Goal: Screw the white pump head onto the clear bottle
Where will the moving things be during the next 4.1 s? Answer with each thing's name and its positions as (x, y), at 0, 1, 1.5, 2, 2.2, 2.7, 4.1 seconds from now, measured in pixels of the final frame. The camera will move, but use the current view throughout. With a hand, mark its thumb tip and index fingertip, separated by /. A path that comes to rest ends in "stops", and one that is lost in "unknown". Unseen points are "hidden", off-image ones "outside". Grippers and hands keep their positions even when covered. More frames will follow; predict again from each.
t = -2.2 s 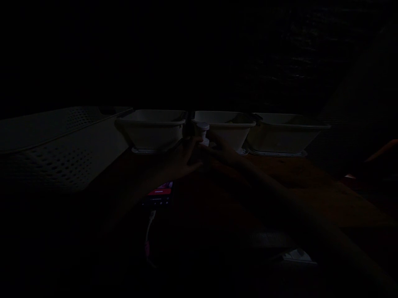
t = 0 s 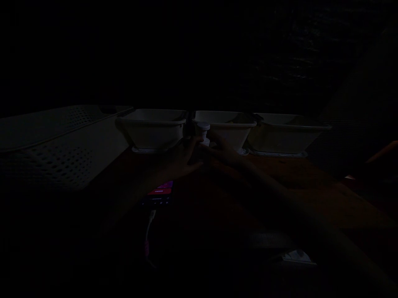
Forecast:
right hand: (199, 147)/(197, 133) (199, 147)/(197, 133) (200, 147)/(198, 133) (200, 146)/(197, 133) (200, 147)/(198, 132) (199, 147)/(198, 133) (199, 146)/(195, 142)

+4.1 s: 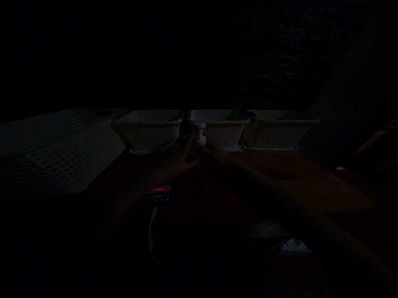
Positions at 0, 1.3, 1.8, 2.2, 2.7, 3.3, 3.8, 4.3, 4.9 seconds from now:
left hand: (199, 160)/(199, 138) (198, 159)/(198, 138) (199, 160)/(198, 138) (199, 160)/(199, 138) (201, 162)/(200, 134) (201, 173)/(203, 133) stops
right hand: (196, 144)/(191, 141) (195, 144)/(192, 141) (196, 145)/(192, 140) (197, 143)/(192, 140) (204, 135)/(194, 139) (205, 132)/(194, 138) (205, 133)/(203, 137) unknown

